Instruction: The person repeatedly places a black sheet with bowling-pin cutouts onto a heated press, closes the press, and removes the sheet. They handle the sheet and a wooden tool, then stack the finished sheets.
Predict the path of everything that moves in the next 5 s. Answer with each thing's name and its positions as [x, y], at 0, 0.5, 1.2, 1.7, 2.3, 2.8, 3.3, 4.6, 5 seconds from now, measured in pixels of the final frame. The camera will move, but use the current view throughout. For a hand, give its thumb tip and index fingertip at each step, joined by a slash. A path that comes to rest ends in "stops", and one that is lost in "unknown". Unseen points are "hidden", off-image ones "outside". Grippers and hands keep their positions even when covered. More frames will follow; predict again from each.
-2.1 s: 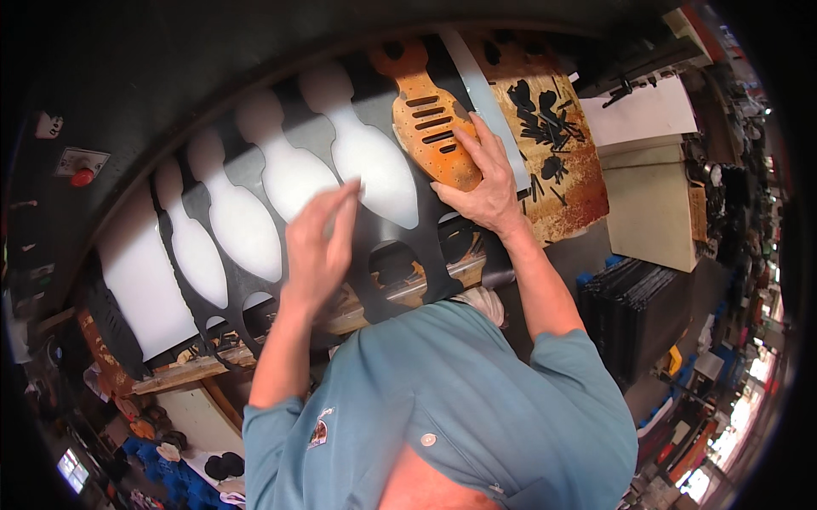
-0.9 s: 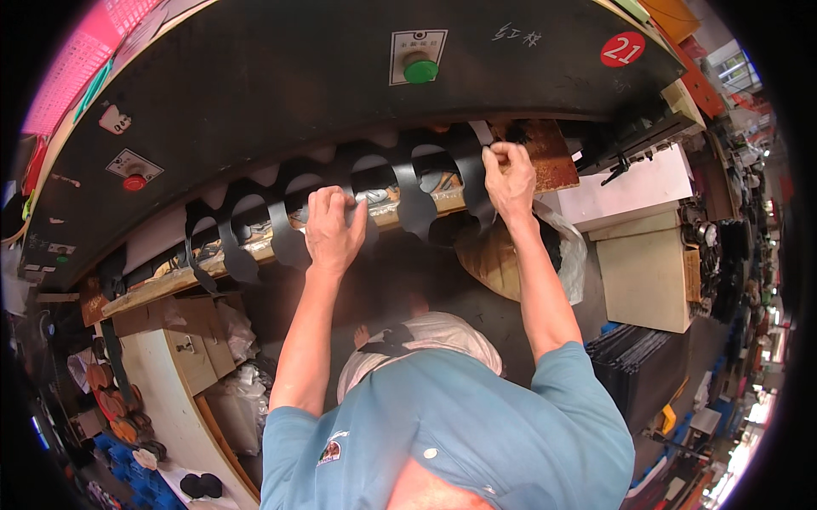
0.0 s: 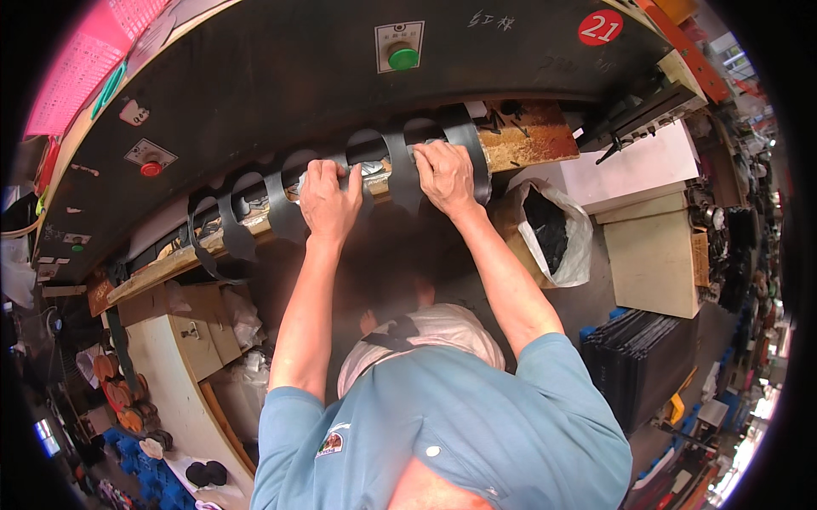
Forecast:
orange wooden cutting die: [421, 99] [421, 99] [357, 120] [403, 112] [386, 121] [470, 73] [416, 116] [429, 99] [418, 104]
black sheet with bowling-pin cutouts: [334, 150] [334, 150] [334, 150] [334, 150] [334, 150] [334, 150] [334, 150] [274, 159] [280, 164]
black slotted sole piece: hidden hidden hidden [343, 100] [334, 126] [289, 127] [272, 135] [116, 227] [116, 227]
wooden sliding tray with white cutting board: [325, 161] [320, 165] [274, 184] stops
left hand: [356, 168]/[339, 173] [350, 181]/[336, 182] [316, 129]/[315, 112] [346, 136]/[335, 117] [322, 148]/[339, 153] [263, 165]/[271, 158] [256, 172]/[261, 163] [261, 111]/[259, 108] [300, 90]/[288, 93]
right hand: [418, 153]/[417, 149] [416, 164]/[414, 160] [345, 159]/[358, 117] [381, 125]/[387, 114] [375, 128]/[372, 122] [474, 87]/[441, 67] [393, 133]/[424, 103] [412, 143]/[435, 103] [407, 147]/[422, 108]

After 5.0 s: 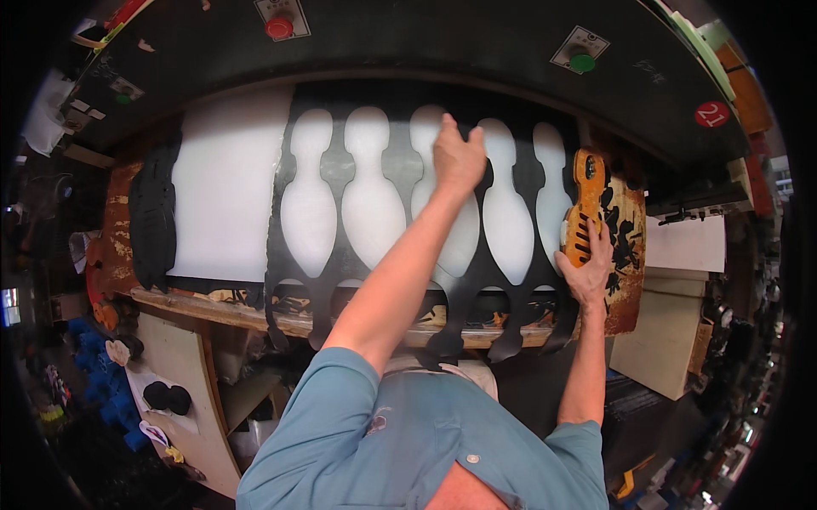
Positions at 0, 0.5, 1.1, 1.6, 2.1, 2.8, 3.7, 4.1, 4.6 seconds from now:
orange wooden cutting die: [585, 210] [592, 210] [518, 203] [517, 192] [433, 183] [380, 174] [417, 202] hidden hidden
black sheet with bowling-pin cutouts: [415, 210] [428, 193] [447, 212] [440, 210] [436, 216] [435, 234] [452, 226] stops
wooden sliding tray with white cutting board: [370, 204] [370, 204] [370, 204] [370, 204] [370, 204] [370, 204] [391, 223] [405, 216] [398, 220]
left hand: [480, 132]/[452, 118] [472, 243]/[462, 227] [331, 187]/[317, 168] [312, 174]/[301, 171] [318, 191]/[309, 174] [316, 193]/[308, 175] [387, 284]/[379, 293] [403, 271]/[394, 280] [419, 283]/[412, 288]
right hand: [560, 256]/[590, 220] [579, 272]/[598, 223] [509, 268]/[526, 221] [514, 253]/[526, 202] [458, 254]/[453, 196] [423, 244]/[427, 173] [592, 197]/[595, 200] [539, 269]/[542, 272] [519, 267]/[523, 269]

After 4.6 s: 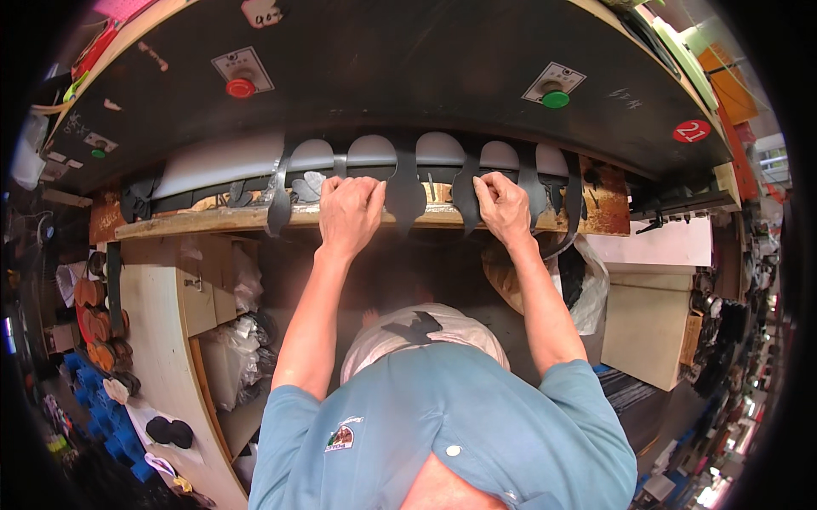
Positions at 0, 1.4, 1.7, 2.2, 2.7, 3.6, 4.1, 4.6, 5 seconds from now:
orange wooden cutting die: hidden [419, 93] [419, 127] [448, 127] [442, 125] [465, 144] [475, 152] [448, 142] [424, 131]
black slotted sole piece: hidden [415, 106] [411, 137] [321, 159] [329, 174] [329, 147] [168, 166] [143, 181] [143, 181]
wooden sliding tray with white cutting board: [370, 172] [348, 173] stops
left hand: [384, 184]/[377, 190] [343, 155]/[323, 124] [435, 187]/[406, 131] [273, 164]/[278, 157] [286, 162]/[287, 157] [286, 142]/[289, 136] [154, 164]/[140, 158] [394, 154]/[389, 146] [369, 166]/[361, 159]
right hand: [477, 180]/[482, 185] [435, 114]/[424, 100] [419, 139]/[416, 124] [450, 141]/[451, 121] [426, 144]/[436, 114] [395, 55]/[389, 69] [552, 106]/[559, 107] [442, 176]/[457, 129] [446, 162]/[441, 114]

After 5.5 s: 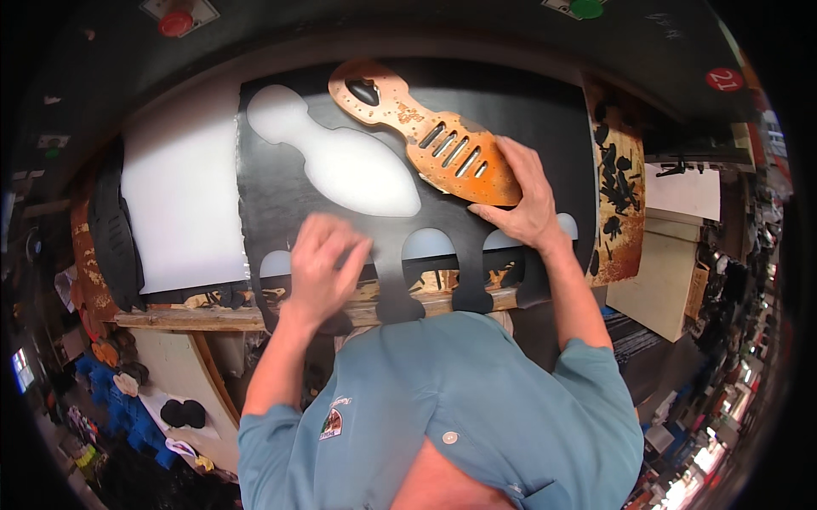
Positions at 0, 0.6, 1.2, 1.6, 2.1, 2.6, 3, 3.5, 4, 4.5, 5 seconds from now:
orange wooden cutting die: [429, 138] [438, 139] [438, 139] [438, 139] [438, 139] [430, 119] [479, 146] [481, 151] [516, 136] [505, 126] [507, 130]
black slotted sole piece: hidden hidden hidden hidden hidden hidden [462, 144] [349, 152] [152, 191] [142, 213] [142, 213]
left hand: [362, 242]/[357, 241] [380, 273]/[369, 280] [376, 257]/[364, 264] [378, 265]/[368, 269] [360, 243]/[353, 240] [344, 144]/[328, 114] [506, 269]/[464, 167] [290, 203]/[291, 192] [127, 242]/[119, 240] [389, 103]/[384, 73] [410, 96]/[424, 71]
right hand: [472, 206]/[498, 136] [577, 138]/[578, 142] [501, 252]/[503, 252] [500, 259]/[500, 257] [489, 216]/[513, 172] [484, 181]/[459, 117] [498, 196]/[480, 150] [513, 201]/[487, 155] [532, 210]/[537, 151] [540, 184]/[541, 124] [541, 186]/[563, 137]

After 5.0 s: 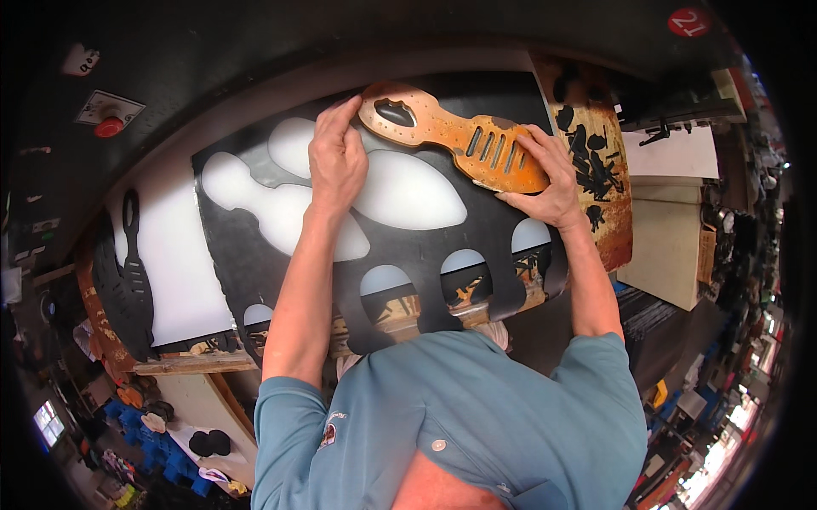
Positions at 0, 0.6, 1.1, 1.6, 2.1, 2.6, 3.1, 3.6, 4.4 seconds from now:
orange wooden cutting die: [460, 138] [474, 140] [479, 146] [484, 151] [489, 156] [419, 145] [486, 165] [425, 212] [459, 174]
black slotted sole piece: hidden hidden hidden hidden hidden hidden [440, 175] [374, 236] [160, 262]
left hand: [347, 128]/[357, 99] [390, 312]/[393, 313] [393, 292]/[386, 297] [403, 293]/[392, 300] [400, 312]/[392, 316] [332, 163]/[319, 138] [362, 179]/[329, 151] [406, 295]/[414, 265] [168, 299]/[163, 293]
right hand: [504, 191]/[518, 134] [532, 157]/[547, 141] [495, 245]/[499, 250] [478, 256]/[485, 259] [467, 269]/[474, 266] [463, 199]/[447, 136] [506, 232]/[495, 176] [437, 238]/[423, 214] [469, 236]/[482, 184]

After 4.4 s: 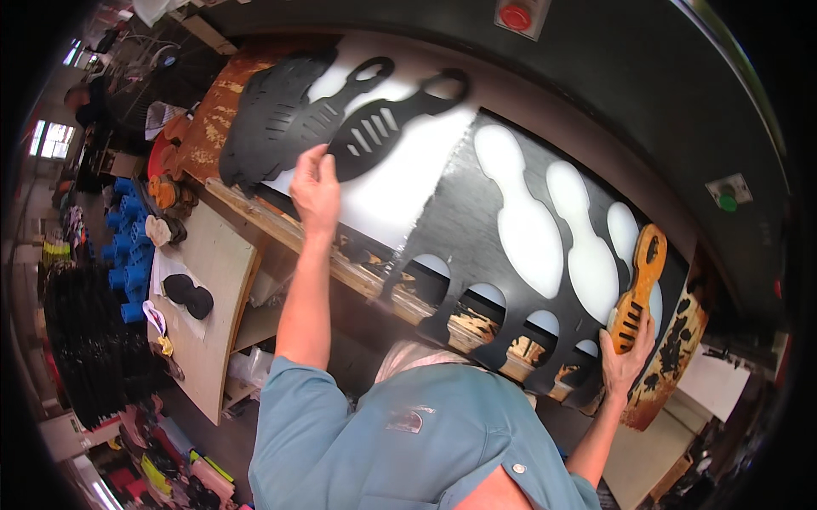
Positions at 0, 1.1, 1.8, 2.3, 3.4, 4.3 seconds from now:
orange wooden cutting die: [637, 291] [640, 288] [696, 361] [678, 329] [675, 394] [675, 394]
black sheet with bowling-pin cutouts: [543, 261] [543, 261] [561, 278] [549, 284] [533, 282] [534, 301]
black slotted sole piece: [386, 124] [278, 114] [320, 133] [320, 133] [320, 133] hidden
left hand: [329, 158]/[326, 148] [253, 120]/[232, 105] [563, 331]/[563, 321] [539, 336]/[538, 333] [400, 181]/[391, 158] [360, 190]/[353, 182]
right hand: [606, 337]/[645, 311] [603, 332]/[645, 309] [672, 422]/[694, 364] [694, 366]/[683, 324] [651, 287]/[660, 264] [617, 382]/[628, 368]

